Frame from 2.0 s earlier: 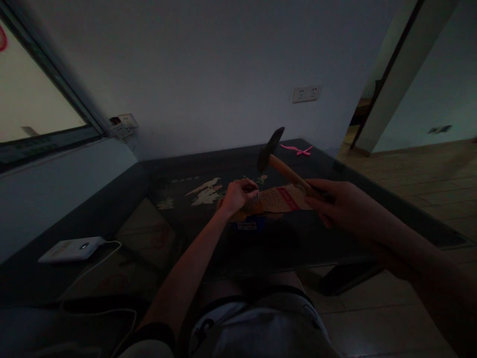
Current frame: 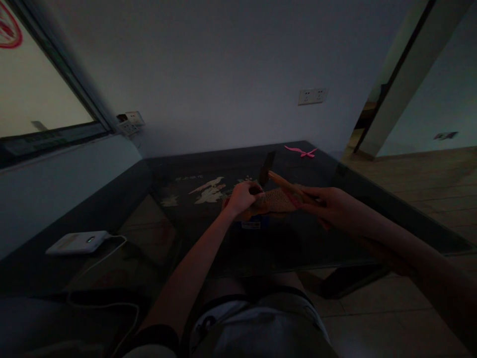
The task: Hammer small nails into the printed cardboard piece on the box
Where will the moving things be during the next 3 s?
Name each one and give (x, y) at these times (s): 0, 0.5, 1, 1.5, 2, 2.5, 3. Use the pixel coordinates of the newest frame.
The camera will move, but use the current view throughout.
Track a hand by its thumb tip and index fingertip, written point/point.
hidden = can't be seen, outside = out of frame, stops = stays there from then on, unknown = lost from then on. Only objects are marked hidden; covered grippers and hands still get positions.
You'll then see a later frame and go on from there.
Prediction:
wooden-handled hammer: (286, 185) (288, 185) (310, 191) (338, 228) (325, 253) (324, 247) (301, 219)
printed cardboard piece: (273, 202) (273, 202) (273, 202) (274, 201) (279, 201) (285, 182) (298, 164)
small blue box: (254, 224) (254, 224) (254, 224) (254, 224) (255, 222) (267, 204) (284, 184)
left hand: (263, 195)/(262, 193) (262, 195)/(263, 193) (256, 179)/(256, 177) (243, 221)/(237, 193) (247, 221)/(245, 195) (263, 200)/(254, 183) (281, 181)/(271, 169)
right hand: (298, 207)/(290, 202) (299, 210)/(289, 201) (320, 219)/(312, 208) (347, 263)/(333, 246) (335, 270)/(323, 254) (330, 254)/(322, 244) (305, 221)/(298, 215)

